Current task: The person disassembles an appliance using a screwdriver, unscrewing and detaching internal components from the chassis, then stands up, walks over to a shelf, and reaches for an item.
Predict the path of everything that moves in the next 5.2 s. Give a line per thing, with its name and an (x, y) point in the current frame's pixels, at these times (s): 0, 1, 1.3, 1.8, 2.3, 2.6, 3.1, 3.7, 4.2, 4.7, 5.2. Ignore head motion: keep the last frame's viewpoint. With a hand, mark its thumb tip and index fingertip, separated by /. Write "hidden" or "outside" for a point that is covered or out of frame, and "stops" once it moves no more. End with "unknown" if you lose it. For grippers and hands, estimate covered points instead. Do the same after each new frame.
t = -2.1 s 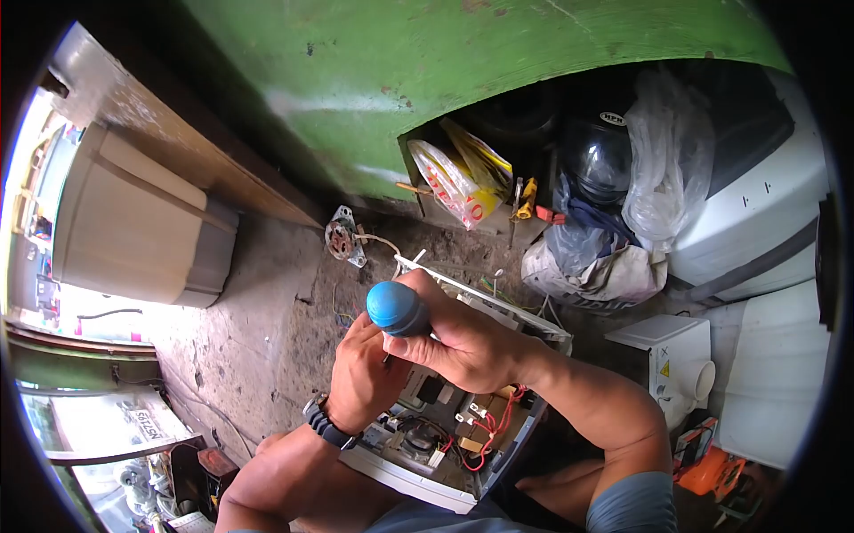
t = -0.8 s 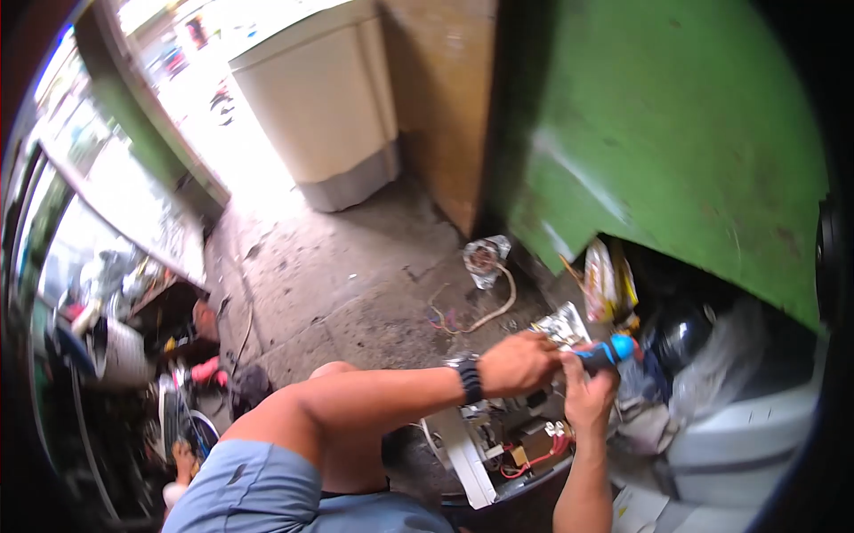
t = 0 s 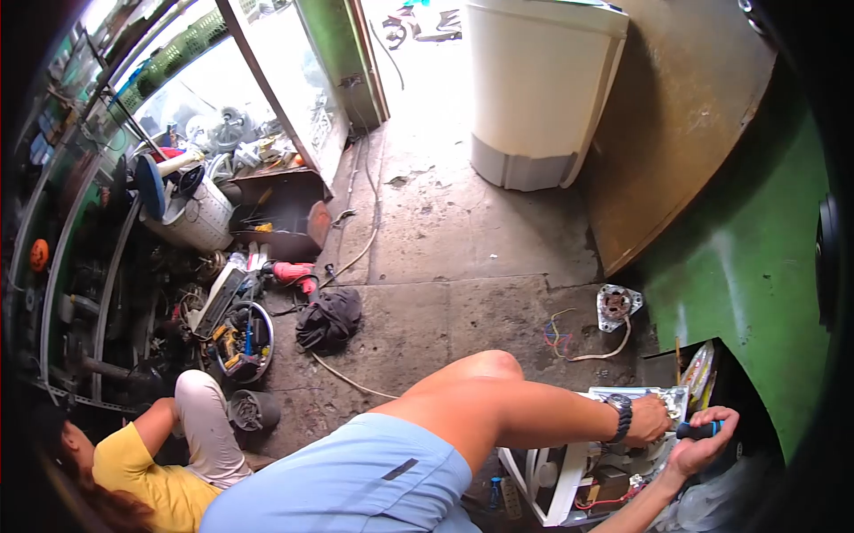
left hand: (654, 432)/(652, 428) (656, 435)/(658, 431) (661, 436)/(660, 432) (666, 438)/(665, 430) (665, 433)/(663, 432) (667, 437)/(665, 431) (666, 437)/(667, 427) (674, 424)/(665, 429) (664, 436)/(669, 423) (663, 432)/(675, 418) (663, 434)/(666, 424)
right hand: (733, 415)/(718, 419) (742, 412)/(717, 411) (731, 412)/(715, 418) (735, 408)/(719, 417) (742, 410)/(719, 414) (739, 415)/(731, 410) (738, 420)/(719, 415) (732, 423)/(724, 403) (740, 426)/(727, 413) (739, 414)/(722, 403) (736, 421)/(715, 414)

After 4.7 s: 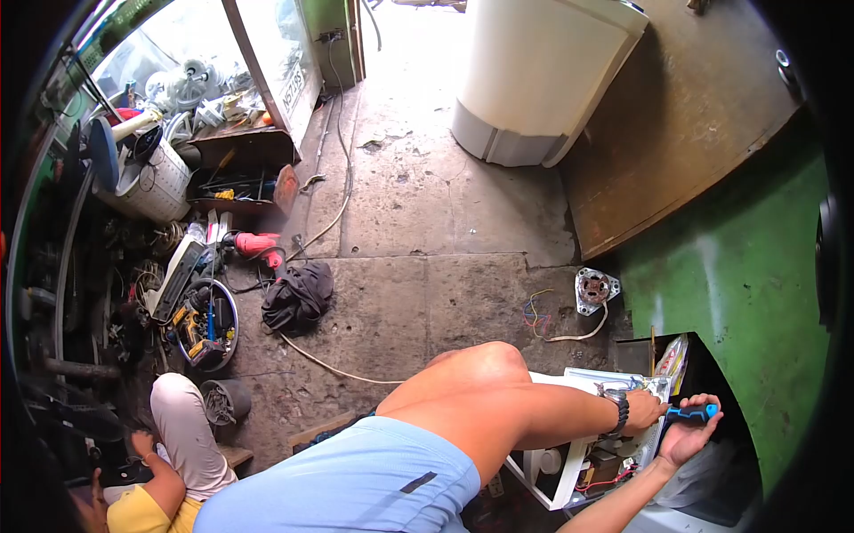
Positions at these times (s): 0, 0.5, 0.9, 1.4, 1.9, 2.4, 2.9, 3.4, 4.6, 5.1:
left hand: (652, 419)/(661, 407) (651, 421)/(653, 412) (651, 420)/(656, 410) (652, 419)/(657, 409) (650, 422)/(656, 412) (652, 422)/(654, 413) (649, 420)/(647, 414) (644, 425)/(649, 420) (619, 448)/(644, 413) (622, 447)/(640, 415)
right hand: (726, 410)/(710, 399) (723, 416)/(705, 409) (722, 415)/(709, 405) (723, 414)/(706, 401) (720, 420)/(705, 400) (687, 409)/(690, 403) (672, 406)/(670, 408) (672, 408)/(668, 409) (662, 415)/(676, 409) (661, 414)/(670, 406)

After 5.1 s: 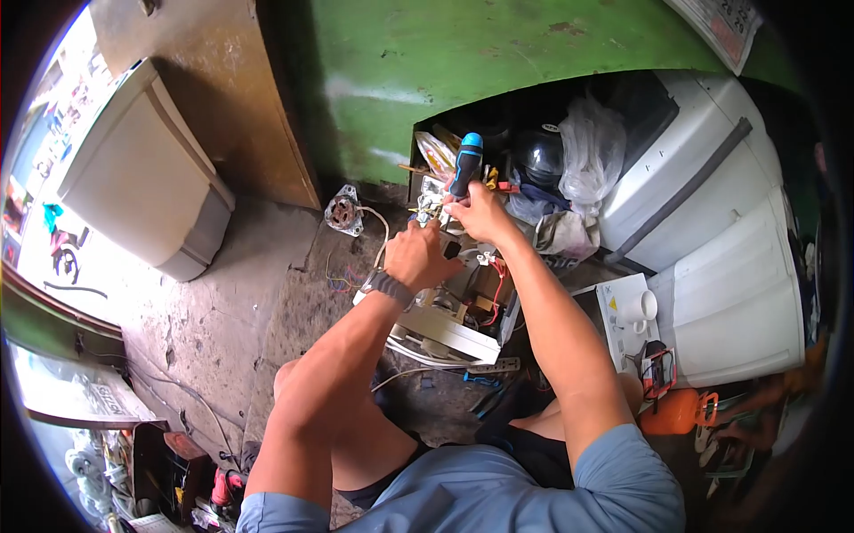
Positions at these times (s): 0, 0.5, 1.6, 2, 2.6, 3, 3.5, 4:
right hand: (446, 205)/(446, 190) (448, 202)/(451, 184) (456, 206)/(455, 188) (455, 204)/(456, 184) (453, 207)/(463, 177) (455, 207)/(460, 181) (451, 207)/(457, 191) (451, 206)/(453, 185)

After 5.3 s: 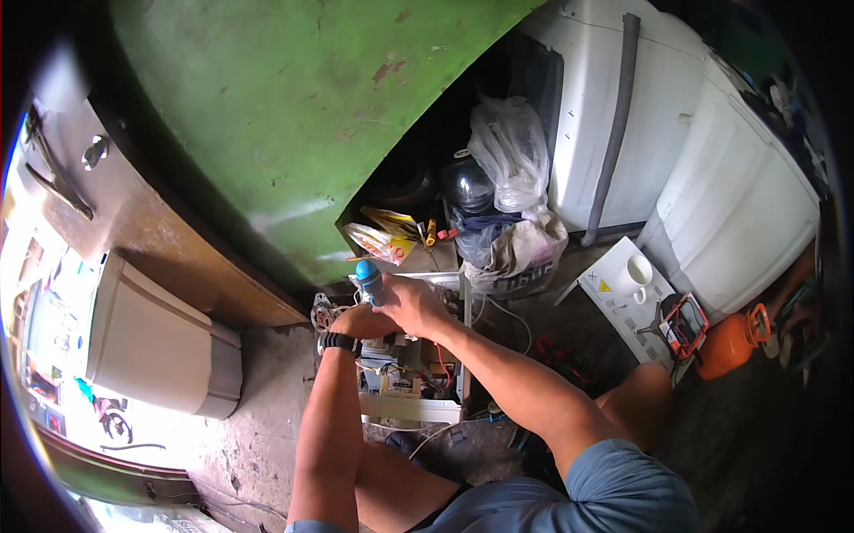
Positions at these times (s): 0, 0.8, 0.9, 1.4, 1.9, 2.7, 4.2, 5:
blue and black screwdriver: (372, 285) (383, 283) (382, 283) (381, 285) (385, 277) (383, 287) (389, 277) (393, 277)

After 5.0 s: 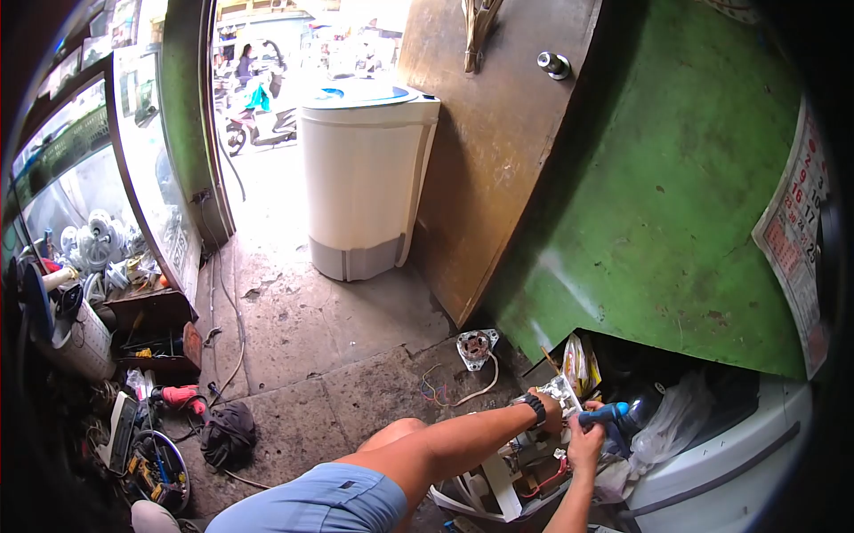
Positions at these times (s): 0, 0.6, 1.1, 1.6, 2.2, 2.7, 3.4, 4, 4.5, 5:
blue and black screwdriver: (596, 416) (597, 410) (627, 412) (636, 498) outside outside (629, 528) (602, 508) (627, 497) (625, 493)
left hand: (553, 431)/(545, 424) (556, 432)/(548, 423) (555, 414)/(555, 404) (626, 492)/(628, 494) outside outside (541, 454)/(542, 402) (533, 452)/(539, 400) (539, 447)/(531, 412) (541, 447)/(532, 408)
right hand: (574, 419)/(590, 403) (574, 421)/(585, 408) (599, 415)/(606, 402) (621, 516)/(635, 510) outside outside outside (587, 511)/(591, 511) (615, 499)/(619, 488) (621, 495)/(624, 476)

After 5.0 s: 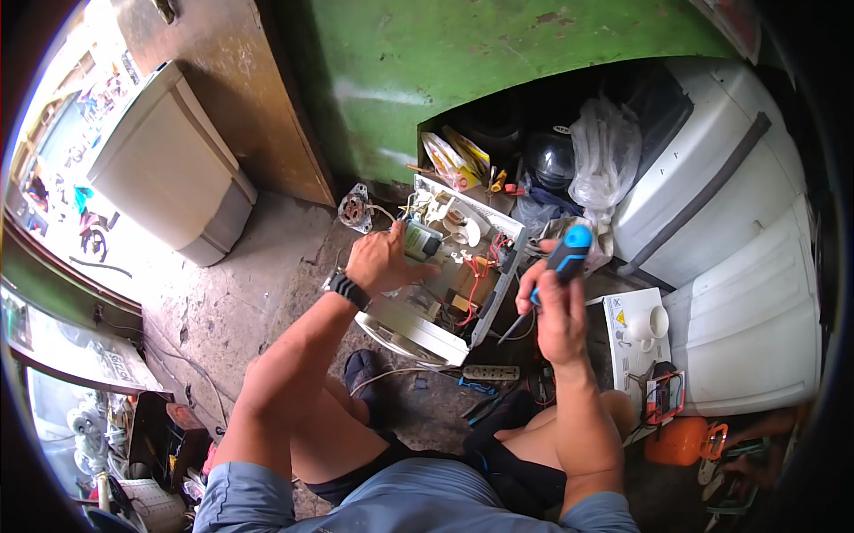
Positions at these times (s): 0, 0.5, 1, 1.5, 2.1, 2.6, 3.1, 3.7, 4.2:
blue and black screwdriver: (556, 266) (472, 196) (478, 217) (509, 256) (504, 232) (502, 233) (480, 212) (467, 191) (432, 186)
left hand: (431, 265)/(393, 232) (427, 257)/(395, 234) (433, 253)/(387, 237) (434, 253)/(393, 234) (437, 252)/(396, 231) (437, 251)/(395, 234) (394, 250)/(382, 244) (384, 243)/(379, 242) (388, 238)/(378, 240)
right hand: (549, 274)/(542, 245) (442, 197)/(459, 174) (448, 216)/(465, 204) (487, 253)/(502, 237) (479, 232)/(496, 207) (477, 228)/(493, 207) (500, 223)/(481, 195) (483, 184)/(477, 173) (438, 191)/(433, 170)

